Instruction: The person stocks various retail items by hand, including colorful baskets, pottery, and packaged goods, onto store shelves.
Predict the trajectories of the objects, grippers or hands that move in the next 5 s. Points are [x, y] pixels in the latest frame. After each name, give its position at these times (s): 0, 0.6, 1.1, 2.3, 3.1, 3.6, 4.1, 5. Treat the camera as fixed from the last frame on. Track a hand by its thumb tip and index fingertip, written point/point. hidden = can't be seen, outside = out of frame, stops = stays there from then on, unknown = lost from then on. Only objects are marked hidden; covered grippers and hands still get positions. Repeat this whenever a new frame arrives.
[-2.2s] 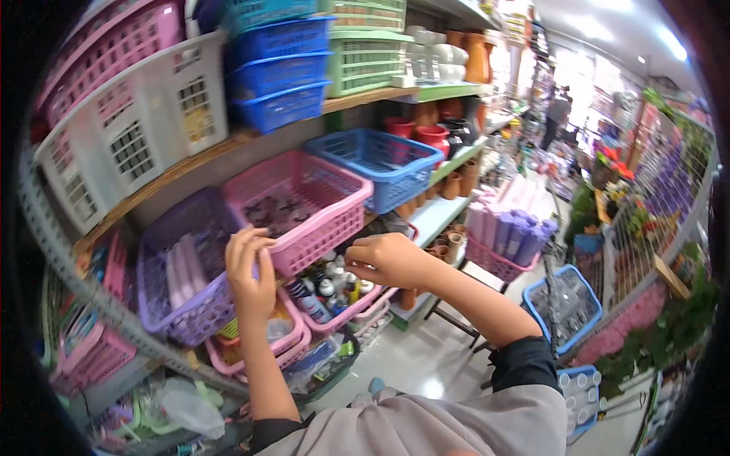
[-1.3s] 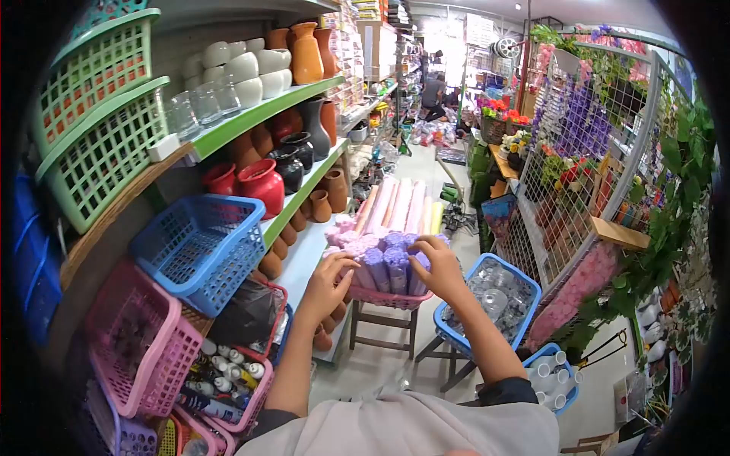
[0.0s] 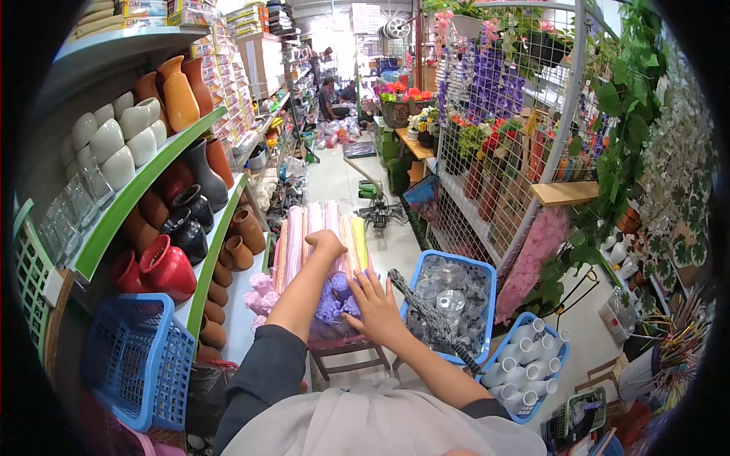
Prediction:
pink wrapped bundle of sticks: [316, 230] [331, 205] [333, 260] [293, 438] outside outside outside [324, 453]
gray fluffy duster: [429, 315] [420, 310] [427, 316] [350, 336] [349, 449] [356, 387] [353, 434] outside
left hand: [347, 251]/[326, 242] [333, 211]/[335, 216] [311, 270]/[344, 280] [279, 433]/[307, 427] outside outside [296, 454]/[318, 453] [311, 449]/[338, 445]
right hand: [346, 316]/[353, 280] [410, 313]/[420, 296] [453, 354]/[463, 345] [399, 416]/[406, 404] outside [410, 452]/[419, 438] outside/[421, 447] outside/[430, 453]

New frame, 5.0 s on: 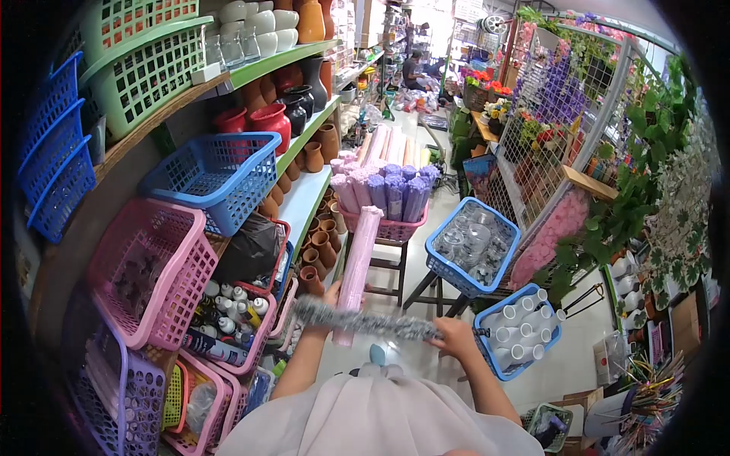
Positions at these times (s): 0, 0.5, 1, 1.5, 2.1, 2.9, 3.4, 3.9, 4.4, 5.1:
pink wrapped bundle of sticks: [357, 274] [351, 279] [335, 288] [346, 288] [411, 277] [425, 248] [409, 256] [353, 261] [198, 300] [80, 346]
gray fluffy duster: [371, 323] [393, 284] [365, 316] [393, 281] [400, 315] [466, 235] [457, 237] [461, 245] stops
left hand: [341, 278]/[364, 284] [337, 278]/[355, 285] [319, 290]/[331, 286] [331, 285]/[348, 285] [401, 271]/[412, 268] [422, 240]/[425, 237] [407, 251]/[404, 245] [367, 277]/[351, 262] [179, 411]/[168, 399] [123, 433]/[119, 442]
right hand: [427, 341]/[432, 329] [427, 328]/[436, 319] [415, 340]/[421, 328] [424, 326]/[431, 320] [451, 334]/[457, 323] [483, 263]/[492, 260] [470, 265]/[479, 253] [391, 311]/[375, 290] [267, 357]/[251, 330] [95, 364]/[83, 332]

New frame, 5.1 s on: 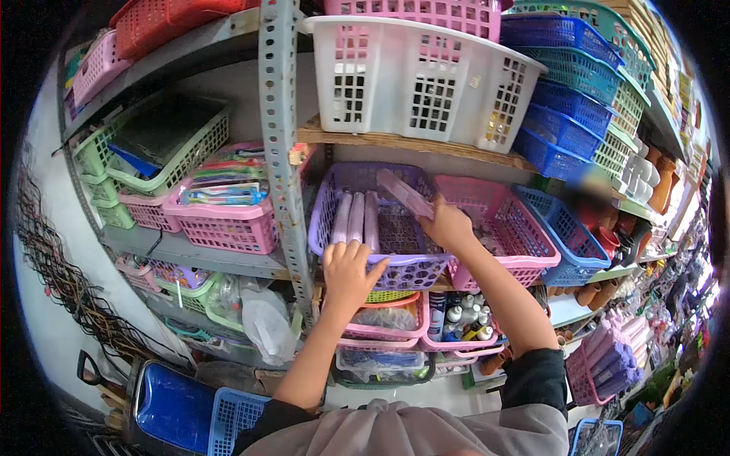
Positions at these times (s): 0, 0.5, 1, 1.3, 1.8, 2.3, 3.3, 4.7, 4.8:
pink wrapped bundle of sticks: [408, 196] [389, 223] [386, 224] [386, 223] [390, 224] [390, 224] hidden hidden hidden
pink wrapped bundle of sticks: [639, 339] [639, 339] [639, 339] [639, 339] [639, 339] [639, 339] [639, 339] [672, 332] [675, 340]
right hand: [421, 219]/[438, 201] [387, 243]/[396, 229] [383, 259]/[400, 251] [382, 247]/[401, 247] [470, 284]/[474, 275] [600, 364]/[598, 360] [658, 351]/[654, 356] [666, 340]/[660, 348] [668, 350]/[664, 352]

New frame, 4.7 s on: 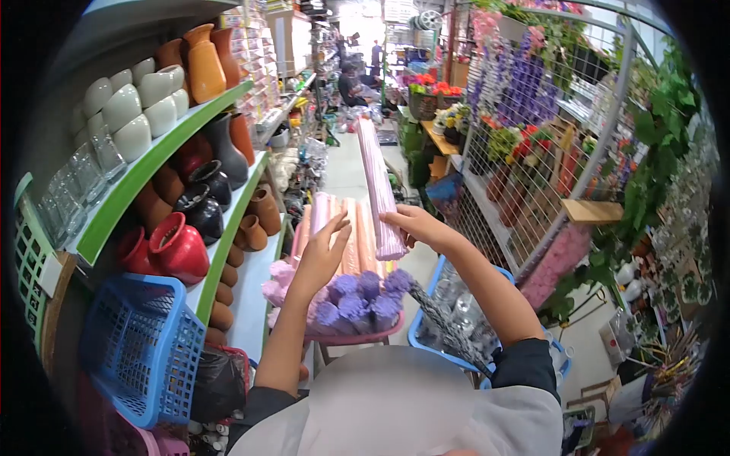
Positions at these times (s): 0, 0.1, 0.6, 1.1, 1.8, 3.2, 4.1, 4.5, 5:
pink wrapped bundle of sticks: [378, 188] [401, 199] [467, 314] [457, 341] [459, 350] [456, 347] [452, 362] [442, 365] [443, 349]
gray fluffy duster: [449, 326] [449, 326] [454, 332] [460, 318] [433, 357] [424, 386] [483, 305] [471, 310] [425, 375]
left hand: [348, 228]/[345, 213] [378, 234]/[379, 219] [460, 335]/[458, 325] [434, 352]/[454, 350] [429, 360]/[448, 370] [435, 362]/[434, 349] [429, 360]/[451, 368] [423, 360]/[442, 366] [420, 356]/[434, 353]
right hand: [382, 218]/[384, 228] [404, 236]/[401, 235] [476, 355]/[488, 352] [476, 363]/[486, 355] [493, 387]/[499, 373] [490, 393]/[494, 381] [507, 367]/[516, 364] [493, 374]/[499, 368] [486, 393]/[490, 380]

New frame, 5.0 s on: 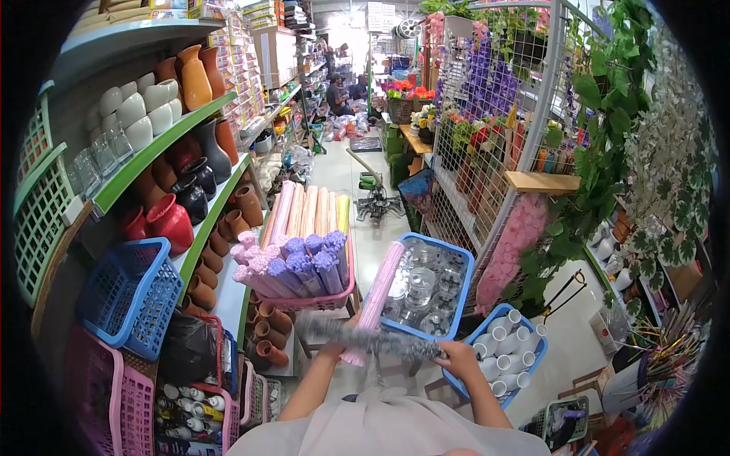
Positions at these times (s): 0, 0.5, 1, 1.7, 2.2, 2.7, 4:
pink wrapped bundle of sticks: [375, 301] [367, 304] [373, 305] [367, 315] [355, 314] [332, 325] [152, 429]
gray fluffy duster: [374, 340] [386, 310] [405, 292] [412, 282] [418, 282] [393, 293] [380, 386]
left hand: [359, 311]/[376, 313] [352, 313]/[368, 311] [360, 314]/[373, 312] [355, 315]/[373, 322] [340, 320]/[356, 325] [317, 334]/[327, 330] outside
right hand: [434, 358]/[437, 346] [430, 350]/[438, 343] [437, 346]/[447, 341] [436, 341]/[444, 336] [435, 326]/[446, 323] [421, 332]/[427, 316] outside/[167, 441]

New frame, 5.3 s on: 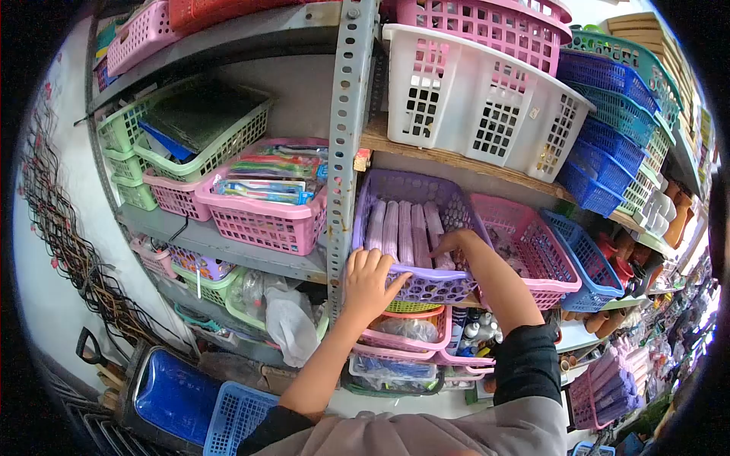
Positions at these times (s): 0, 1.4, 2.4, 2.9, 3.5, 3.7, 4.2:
left hand: [406, 274]/[389, 265] [408, 275]/[390, 266] [399, 270]/[396, 256] [569, 339]/[574, 335] [617, 387]/[619, 385] [631, 375]/[633, 374] [649, 353]/[646, 350]
right hand: [429, 260]/[445, 246] [437, 260]/[436, 237] [488, 255]/[491, 249] [585, 356]/[587, 355] [614, 407]/[614, 408] [629, 401]/[630, 401] [637, 381]/[649, 382]

